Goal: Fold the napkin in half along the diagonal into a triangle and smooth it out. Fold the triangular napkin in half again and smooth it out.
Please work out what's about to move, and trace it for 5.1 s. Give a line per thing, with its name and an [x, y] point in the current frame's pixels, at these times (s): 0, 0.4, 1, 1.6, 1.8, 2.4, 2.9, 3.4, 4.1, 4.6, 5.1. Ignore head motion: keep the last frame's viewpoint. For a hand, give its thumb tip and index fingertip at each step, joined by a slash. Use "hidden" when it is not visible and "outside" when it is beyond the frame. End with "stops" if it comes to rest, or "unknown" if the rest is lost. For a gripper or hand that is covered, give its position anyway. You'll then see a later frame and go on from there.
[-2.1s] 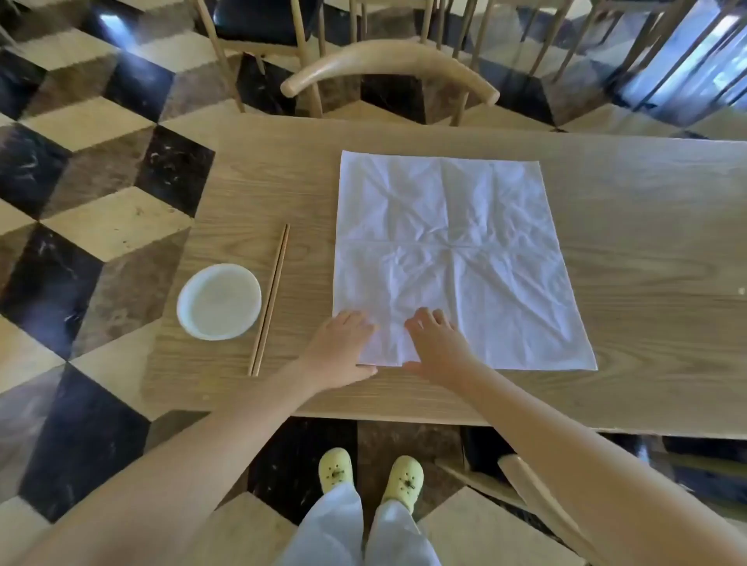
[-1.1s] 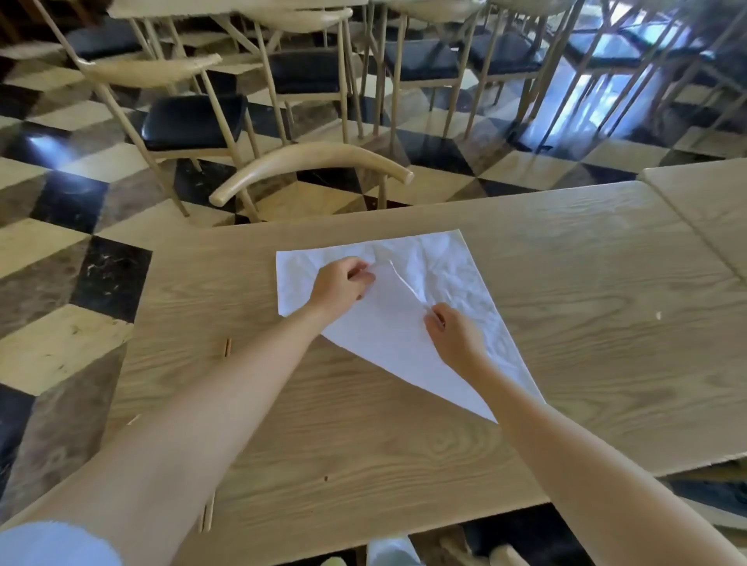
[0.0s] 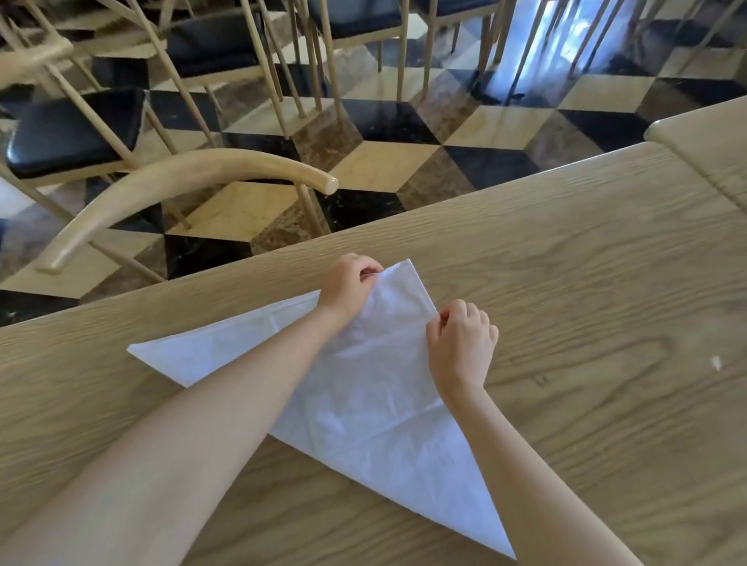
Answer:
white cloth napkin: [368, 397] [362, 383] [362, 383] [362, 383] [362, 383] [362, 383] [365, 385] [348, 355] [335, 354] [327, 355] [327, 355]
left hand: [370, 275]/[380, 274] [337, 325]/[343, 298] [213, 351]/[202, 313] [270, 392]/[267, 342] [307, 391]/[298, 347] [402, 469]/[395, 402] [398, 513]/[378, 439] [353, 444]/[347, 445] [338, 439]/[343, 411] [396, 428]/[368, 386] [385, 463]/[358, 413]
right hand: [445, 322]/[445, 327] [364, 324]/[361, 302] [336, 335]/[350, 296] [434, 450]/[460, 398] [454, 458]/[481, 406] [524, 562]/[517, 493] [583, 534]/[582, 541] [481, 291]/[477, 277] [408, 264]/[415, 247] [382, 340]/[386, 297] [398, 279]/[409, 246]

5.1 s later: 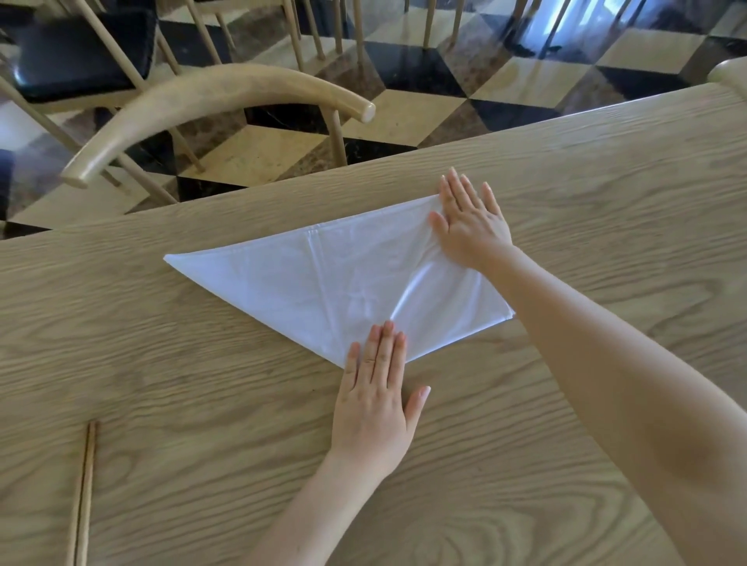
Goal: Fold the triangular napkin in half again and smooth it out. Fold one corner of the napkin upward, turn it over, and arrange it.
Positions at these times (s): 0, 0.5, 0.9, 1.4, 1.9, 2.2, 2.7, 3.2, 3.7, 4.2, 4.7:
white cloth napkin: [360, 278] [360, 278] [360, 278] [360, 278] [386, 283] [386, 284] [394, 279] [400, 276] [404, 271] [410, 276] [411, 275]
left hand: [421, 378]/[393, 335] [418, 386]/[390, 339] [387, 383]/[368, 342] [306, 360]/[300, 321] [224, 335]/[239, 297] [186, 344]/[211, 332] [227, 258]/[239, 257] [364, 312]/[340, 283] [355, 351]/[358, 334] [366, 360]/[364, 350] [363, 361]/[364, 355]
right hand: [437, 209]/[450, 176] [424, 287]/[430, 244] [386, 328]/[384, 278] [329, 402]/[330, 335] [344, 366]/[333, 360] [321, 367]/[299, 357] [269, 285]/[278, 291] [349, 227]/[344, 227] [424, 193]/[418, 192] [452, 184]/[450, 175] [457, 178]/[451, 176]

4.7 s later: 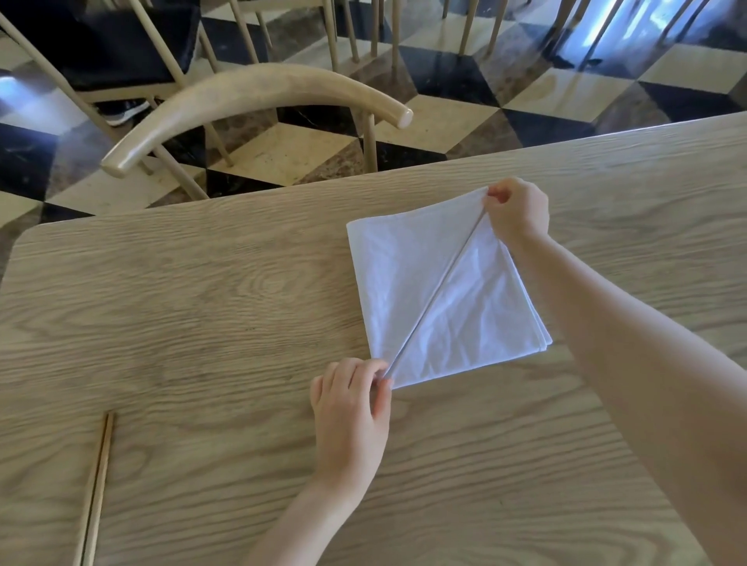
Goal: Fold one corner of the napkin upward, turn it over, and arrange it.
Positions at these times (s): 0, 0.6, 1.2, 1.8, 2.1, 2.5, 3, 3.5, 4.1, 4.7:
white cloth napkin: [441, 289] [440, 291] [437, 288] [437, 288] [437, 288] [437, 288] [440, 285] [456, 253] [466, 413] hidden
left hand: [387, 376]/[387, 370] [371, 374]/[377, 381] [422, 372]/[407, 330] [422, 387]/[392, 340] [424, 388]/[395, 342] [363, 351]/[385, 341] [378, 356]/[389, 346] [419, 295]/[408, 266] unknown
right hand: [496, 192]/[489, 189] [496, 213]/[493, 214] [442, 216]/[441, 192] [368, 288]/[347, 258] [373, 217]/[372, 185] [436, 377]/[425, 356] [434, 361]/[429, 361] [460, 297]/[451, 288] unknown

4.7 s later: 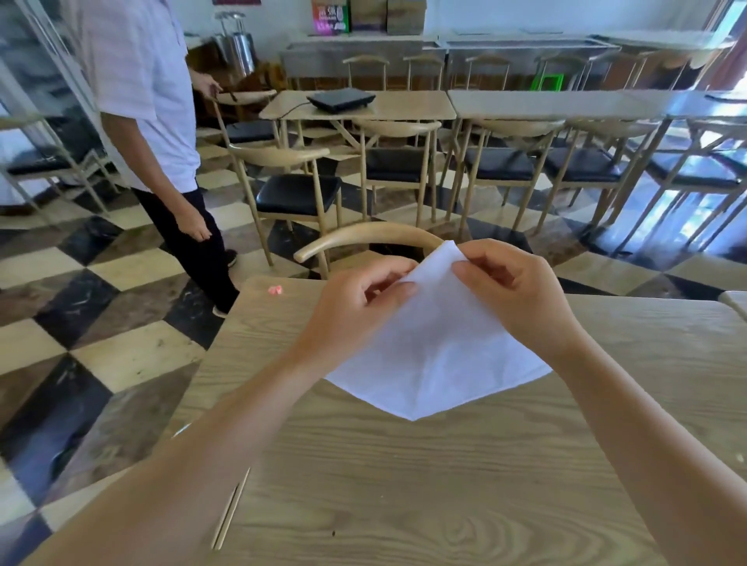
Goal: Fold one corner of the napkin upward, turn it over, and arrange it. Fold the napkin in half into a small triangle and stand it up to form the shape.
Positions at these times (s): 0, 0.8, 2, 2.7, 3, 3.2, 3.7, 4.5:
white cloth napkin: [434, 338] [386, 341] [389, 354] [389, 349] [389, 350] [388, 352] stops
left hand: [421, 281]/[432, 272] [379, 294]/[385, 292] [333, 344]/[339, 340] [370, 413]/[374, 397] [378, 412]/[380, 406] [378, 412]/[378, 412] [368, 363]/[373, 350] [392, 383]/[384, 360]
right hand: [457, 263]/[442, 259] [397, 283]/[392, 282] [444, 346]/[448, 348] [389, 407]/[390, 406] [389, 409]/[388, 408] [387, 410]/[385, 410] [387, 413]/[386, 418] [422, 354]/[432, 334]

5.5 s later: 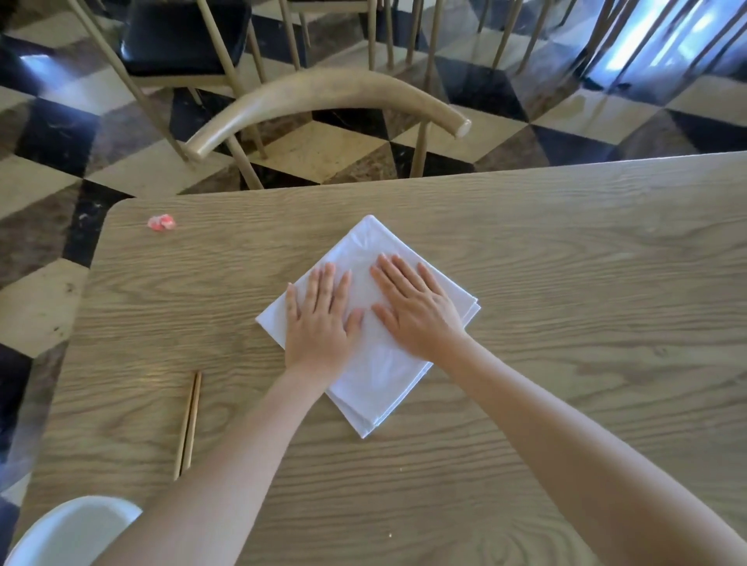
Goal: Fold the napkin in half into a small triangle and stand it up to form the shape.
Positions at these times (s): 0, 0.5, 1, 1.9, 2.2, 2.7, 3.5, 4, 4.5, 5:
white cloth napkin: [369, 321] [367, 321] [371, 321] [366, 356] [362, 355] [362, 356] [371, 346] [370, 350] stops
left hand: [358, 309]/[342, 277] [298, 289]/[302, 265] [285, 307]/[287, 303] [252, 328]/[281, 324] [391, 382]/[371, 346] [398, 408]/[369, 373] [251, 328]/[271, 322] [264, 322]/[273, 314] [302, 323]/[302, 294] [376, 368]/[357, 332]
right hand: [376, 305]/[378, 270] [448, 293]/[440, 269] [446, 294]/[436, 284] [461, 334]/[446, 334] [439, 324]/[418, 312] [424, 341]/[417, 298] [351, 418]/[346, 381] [353, 421]/[348, 384] [386, 365]/[374, 331] [436, 335]/[441, 289]

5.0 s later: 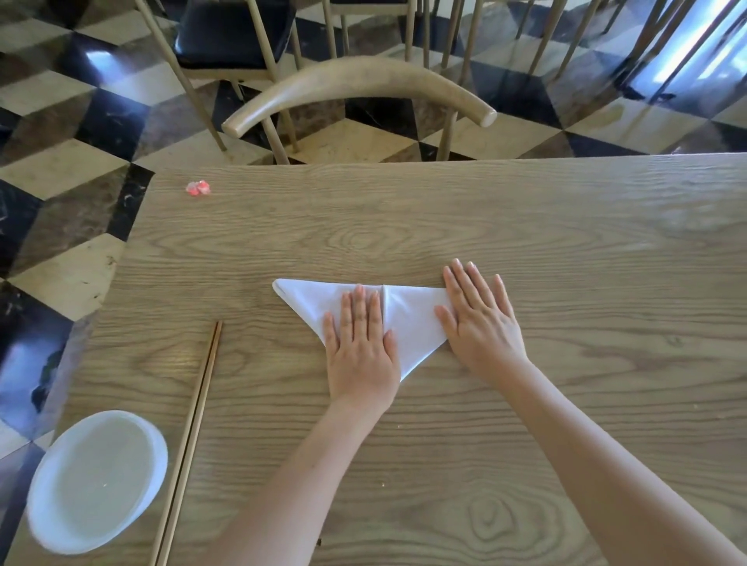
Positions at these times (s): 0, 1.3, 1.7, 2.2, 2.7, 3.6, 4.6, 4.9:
white cloth napkin: [382, 319] [381, 320] [380, 319] [384, 329] [392, 329] [397, 285] [417, 359] [410, 361]
left hand: [383, 333]/[368, 300] [377, 278]/[373, 283] [381, 375]/[349, 347] [376, 369]/[371, 369] [393, 388]/[368, 357] [353, 307]/[323, 252] [349, 359]/[353, 356] [351, 381]/[349, 350]
right hand: [442, 305]/[451, 264] [386, 293]/[397, 300] [381, 286]/[392, 292] [391, 289]/[408, 306] [402, 290]/[404, 305] [432, 271]/[410, 226] [436, 326]/[430, 315] [456, 387]/[461, 367]

